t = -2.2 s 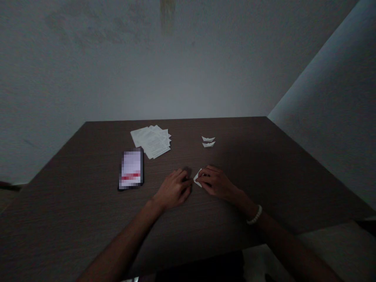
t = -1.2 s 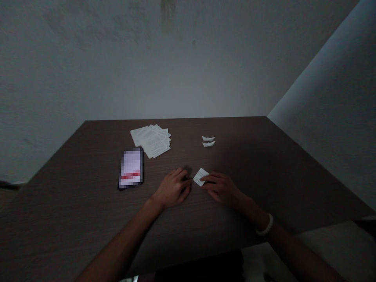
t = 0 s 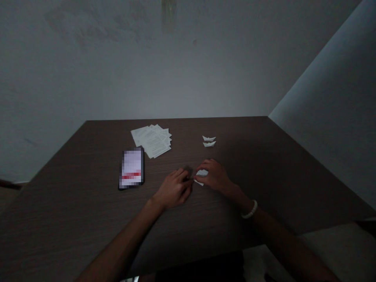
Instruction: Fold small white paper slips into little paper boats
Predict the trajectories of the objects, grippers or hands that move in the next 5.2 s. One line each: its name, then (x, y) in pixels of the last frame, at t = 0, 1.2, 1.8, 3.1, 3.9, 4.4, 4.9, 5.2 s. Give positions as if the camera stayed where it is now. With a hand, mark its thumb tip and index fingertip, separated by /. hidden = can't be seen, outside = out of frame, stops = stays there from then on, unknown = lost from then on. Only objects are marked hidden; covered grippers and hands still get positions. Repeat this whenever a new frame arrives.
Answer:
small folded white paper slip: (201, 177) (202, 178) (201, 181) (196, 176) (196, 178) (195, 178) (192, 176) (196, 174)
left hand: (190, 187)/(193, 185) (191, 187)/(194, 183) (195, 191)/(193, 180) (188, 173)/(190, 174) (188, 174)/(188, 175) (188, 176)/(189, 179) stops
right hand: (195, 176)/(197, 172) (204, 179)/(200, 171) (204, 186)/(200, 177) (201, 173)/(198, 173) (205, 174)/(198, 173) (200, 173)/(196, 170) (193, 176)/(190, 177) (208, 170)/(206, 171)

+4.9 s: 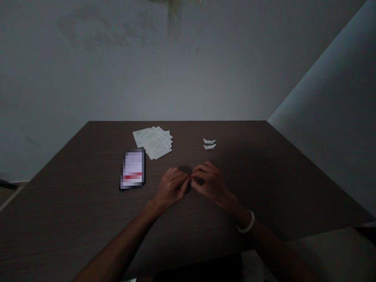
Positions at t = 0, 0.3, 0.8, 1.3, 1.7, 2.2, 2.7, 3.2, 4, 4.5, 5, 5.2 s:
small folded white paper slip: (193, 178) (197, 176) (194, 179) (200, 176) (200, 181) (199, 182) (194, 174) (198, 179) stops
left hand: (188, 180)/(191, 180) (187, 180)/(190, 180) (188, 182)/(191, 180) (182, 175)/(184, 175) (190, 183)/(195, 177) (191, 184)/(194, 181) (187, 175)/(184, 180) (184, 187)/(195, 178) (187, 188)/(193, 189) stops
right hand: (193, 178)/(191, 179) (208, 172)/(207, 173) (195, 181)/(193, 182) (205, 174)/(204, 176) (202, 174)/(198, 175) (201, 174)/(196, 175) (199, 175)/(198, 165) (205, 175)/(200, 164) (202, 185)/(199, 182) (202, 187)/(199, 181) stops

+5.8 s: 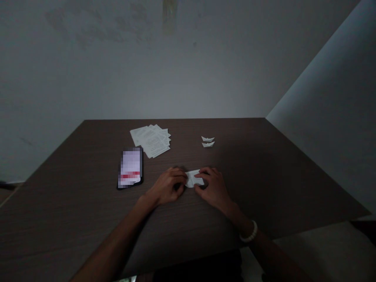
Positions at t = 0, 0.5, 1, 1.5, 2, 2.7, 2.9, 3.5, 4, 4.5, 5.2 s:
left hand: (183, 186)/(187, 187) (183, 185)/(187, 186) (185, 185)/(188, 185) (186, 183)/(188, 184) (186, 183)/(188, 183) (186, 183)/(187, 183) (187, 182)/(187, 182) (188, 178)/(189, 180) stops
right hand: (197, 185)/(195, 178) (197, 185)/(195, 177) (197, 185)/(195, 175) (196, 186)/(195, 174) (196, 186)/(195, 174) (196, 186)/(196, 174) (196, 186)/(196, 174) (196, 186)/(195, 175) (196, 186)/(195, 175) (196, 186)/(195, 174) (195, 188)/(191, 187)

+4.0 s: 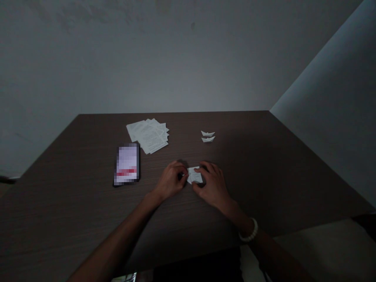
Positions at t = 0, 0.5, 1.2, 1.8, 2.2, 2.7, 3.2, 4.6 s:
left hand: (187, 175)/(189, 177) (187, 175)/(187, 176) (186, 174)/(187, 177) (186, 174)/(187, 176) (186, 175)/(184, 174) (182, 174)/(181, 174) (178, 172)/(179, 172) (179, 173)/(179, 172)
right hand: (195, 183)/(195, 171) (195, 183)/(195, 171) (194, 185)/(190, 184) (196, 188)/(189, 184) (196, 189)/(188, 185) (196, 191)/(189, 185) (192, 188)/(192, 187) (190, 186)/(183, 181)

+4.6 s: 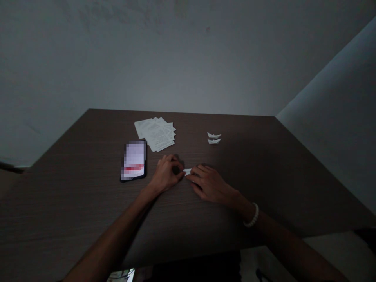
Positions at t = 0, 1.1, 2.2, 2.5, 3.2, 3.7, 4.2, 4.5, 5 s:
left hand: (183, 172)/(183, 171) (183, 172)/(182, 170) (182, 172)/(182, 170) (182, 172)/(181, 170) (192, 177)/(184, 167) (182, 172)/(182, 169) (189, 179)/(191, 179) (189, 178)/(192, 179) (192, 181)/(194, 184)
right hand: (193, 185)/(187, 180) (195, 186)/(190, 182) (203, 191)/(196, 187) (203, 192)/(196, 188) (202, 192)/(195, 188) (202, 192)/(196, 189) (201, 191)/(195, 189) (208, 185)/(200, 177) (206, 181)/(200, 182)

